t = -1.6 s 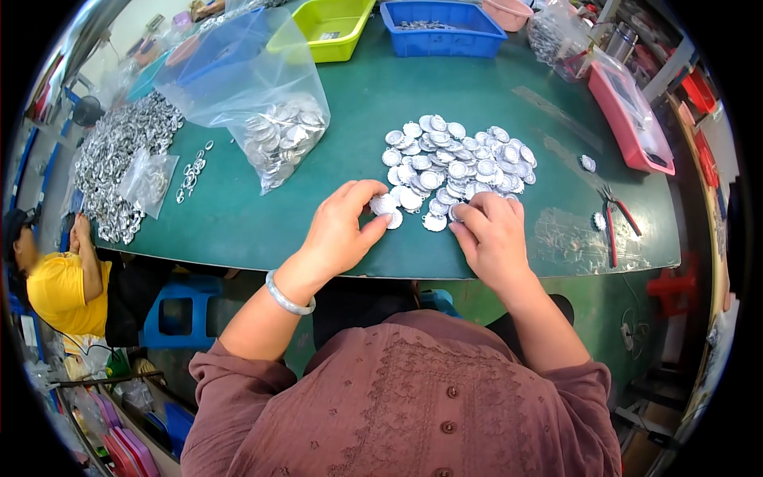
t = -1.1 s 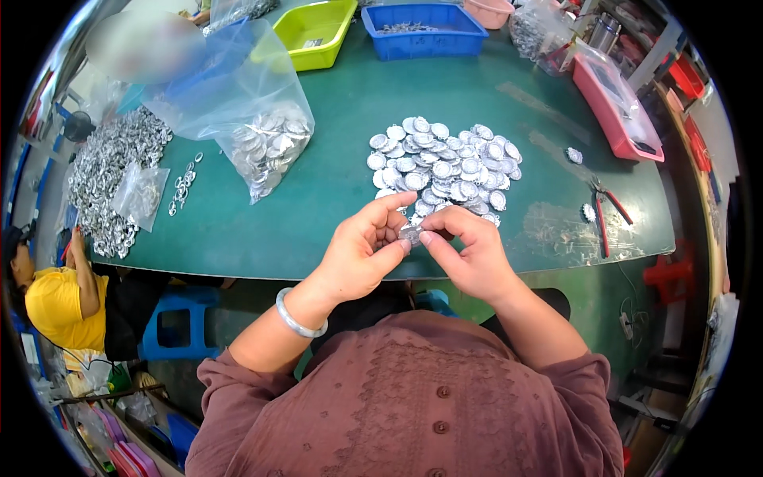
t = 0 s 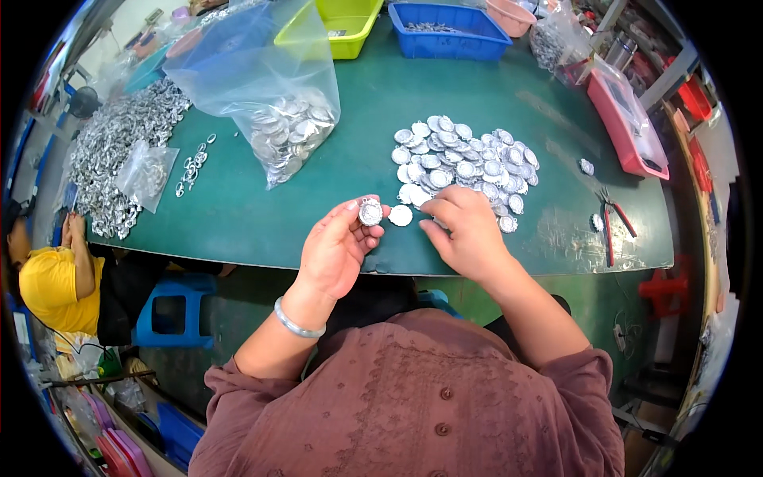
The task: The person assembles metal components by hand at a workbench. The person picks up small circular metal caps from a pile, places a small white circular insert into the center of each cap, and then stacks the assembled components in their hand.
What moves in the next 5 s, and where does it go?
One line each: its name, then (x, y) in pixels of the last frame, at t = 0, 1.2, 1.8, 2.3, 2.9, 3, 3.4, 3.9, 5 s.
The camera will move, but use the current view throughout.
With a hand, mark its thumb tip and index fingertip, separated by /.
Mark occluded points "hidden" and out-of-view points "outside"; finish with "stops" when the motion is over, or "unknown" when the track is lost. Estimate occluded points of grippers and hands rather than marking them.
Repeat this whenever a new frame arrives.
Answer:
stack of round silver caps: (371, 212) (401, 231) (357, 248) hidden hidden hidden (383, 240) (354, 237) hidden
round silver cap with white center: hidden hidden hidden (414, 198) (430, 198) (428, 199) (400, 204) hidden hidden
round silver cap with white center: hidden hidden hidden hidden hidden hidden hidden (419, 197) (431, 223)
left hand: (351, 202)/(374, 199) (383, 212)/(405, 209) (362, 217)/(369, 227) (398, 202)/(404, 200) (412, 207)/(419, 198) (412, 206)/(419, 193) (381, 194)/(413, 195) (346, 205)/(373, 201) (414, 215)/(416, 219)
right hand: (428, 225)/(429, 214) (416, 219)/(406, 217) (422, 171)/(422, 165) (419, 184)/(410, 183) (445, 207)/(439, 204) (445, 209)/(441, 205) (439, 215)/(439, 208) (426, 209)/(426, 194) (442, 211)/(435, 201)

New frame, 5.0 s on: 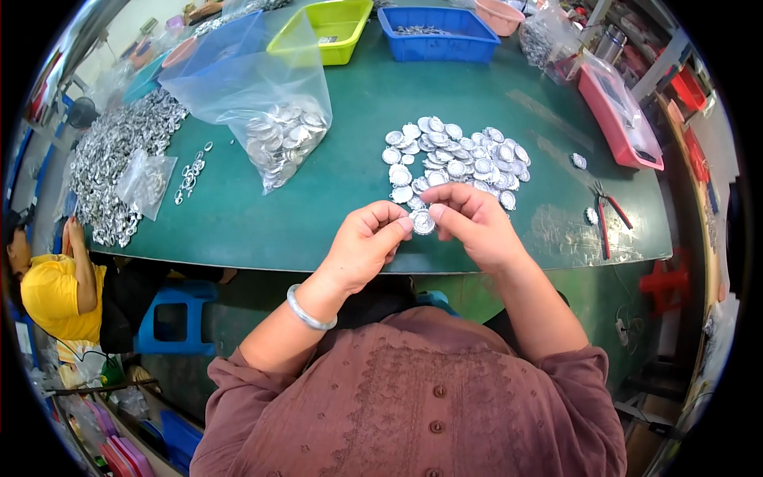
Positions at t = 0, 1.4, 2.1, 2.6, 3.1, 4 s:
stack of round silver caps: hidden (375, 245) (401, 254) (407, 254) (414, 255) hidden
left hand: (405, 214)/(407, 219) (372, 209)/(404, 206) (417, 218)/(428, 226) (423, 223)/(427, 220) (418, 213)/(434, 211) (414, 226)/(417, 224)
right hand: (433, 209)/(426, 200) (455, 214)/(455, 204) (447, 218)/(439, 211) (453, 217)/(447, 216) (448, 229)/(446, 224) (445, 215)/(440, 215)

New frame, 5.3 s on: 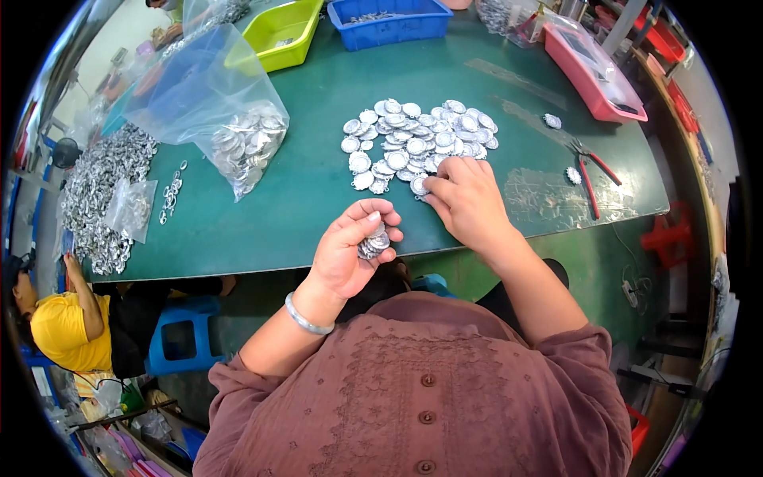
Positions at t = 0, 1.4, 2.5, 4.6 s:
round silver cap with white center: (421, 186) (402, 197) (385, 222) hidden
round silver cap with white center: hidden hidden (423, 200) (373, 224)
left hand: (370, 206)/(384, 212) (387, 205)/(393, 203) (347, 193)/(404, 203) (358, 194)/(396, 211)

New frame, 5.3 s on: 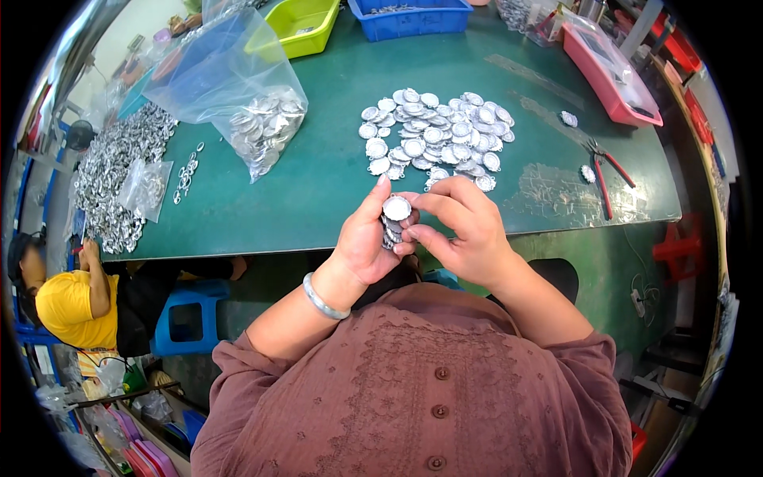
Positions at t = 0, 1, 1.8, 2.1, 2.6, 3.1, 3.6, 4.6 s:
stack of round silver caps: (393, 225) (416, 229) (410, 239) (405, 238) (390, 224) (390, 223) (388, 225) (399, 225)
round silver cap with white center: hidden (535, 178) (535, 178) (544, 176) (540, 175) (545, 170) (545, 168) (565, 123)
left hand: (379, 177)/(414, 196) (416, 204)/(444, 188) (401, 197)/(433, 214) (394, 197)/(426, 210) (377, 186)/(412, 196) (377, 186)/(412, 197) (375, 188)/(409, 200) (380, 191)/(418, 197)
right hand: (422, 227)/(417, 200) (546, 178)/(548, 181) (530, 188)/(534, 168) (548, 167)/(544, 158) (547, 169)/(535, 163) (550, 168)/(540, 161) (552, 171)/(540, 163) (573, 123)/(566, 115)

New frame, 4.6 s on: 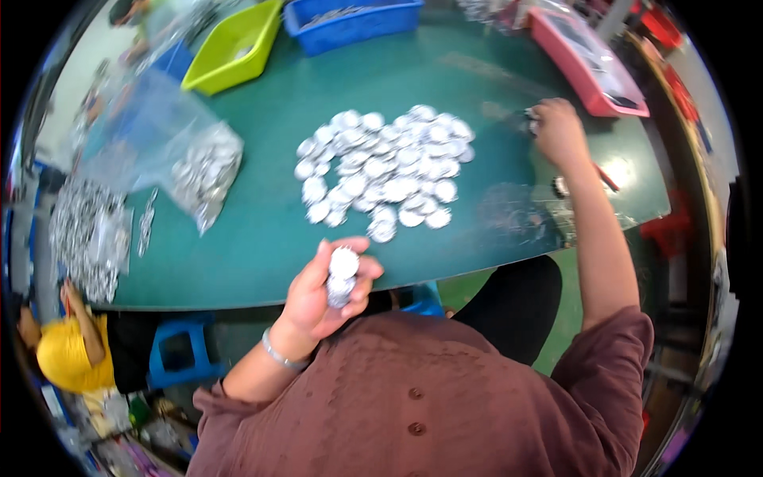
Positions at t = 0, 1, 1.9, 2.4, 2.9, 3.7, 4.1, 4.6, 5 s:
stack of round silver caps: (342, 277) (339, 306) (363, 292) (369, 291) (368, 289) (363, 287) (357, 295) (360, 293) (354, 297)
left hand: (318, 241)/(359, 243) (318, 260)/(364, 269) (355, 269)/(381, 250) (363, 278)/(388, 248) (348, 257)/(389, 244) (330, 251)/(382, 243) (328, 254)/(381, 244) stops
right hand: (542, 121)/(534, 112) (364, 289)/(348, 258) (411, 264)/(401, 242) (418, 263)/(403, 241) (412, 259)/(395, 241) (392, 269)/(394, 264) (380, 300)/(379, 288) (387, 278)/(386, 271) (372, 294)/(372, 288)

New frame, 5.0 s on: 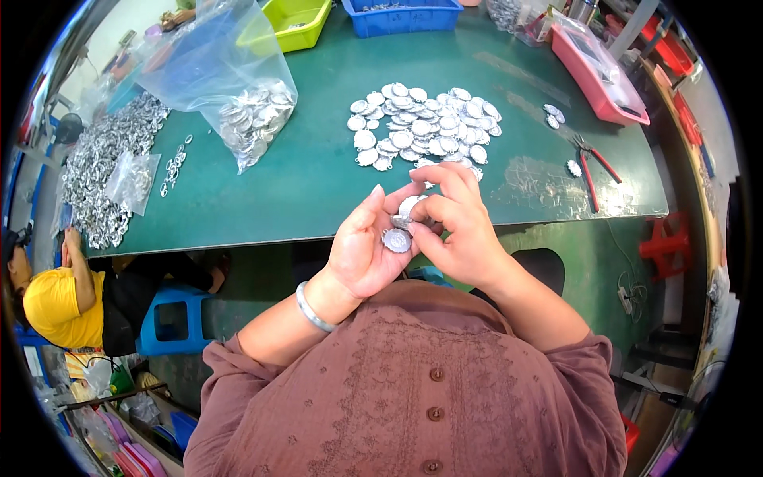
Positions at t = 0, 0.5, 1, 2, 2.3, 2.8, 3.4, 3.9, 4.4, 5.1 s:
stack of round silver caps: (402, 228) (398, 218) (400, 219) (247, 244) (360, 207) (366, 206) (375, 205) (345, 235) (209, 169) hidden
left hand: (379, 184)/(427, 184) (363, 179)/(414, 177) (371, 181)/(420, 182) (237, 213)/(258, 207) (341, 178)/(372, 164) (334, 169)/(382, 164) (326, 166)/(388, 160) (349, 199)/(364, 203) (212, 133)/(224, 132) (236, 90)/(245, 88)
right hand: (419, 226)/(422, 217) (435, 224)/(433, 213) (419, 221)/(423, 212) (533, 252)/(518, 157) (391, 248)/(384, 225) (388, 235)/(387, 221) (436, 190)/(431, 180) (445, 190)/(442, 183) stops

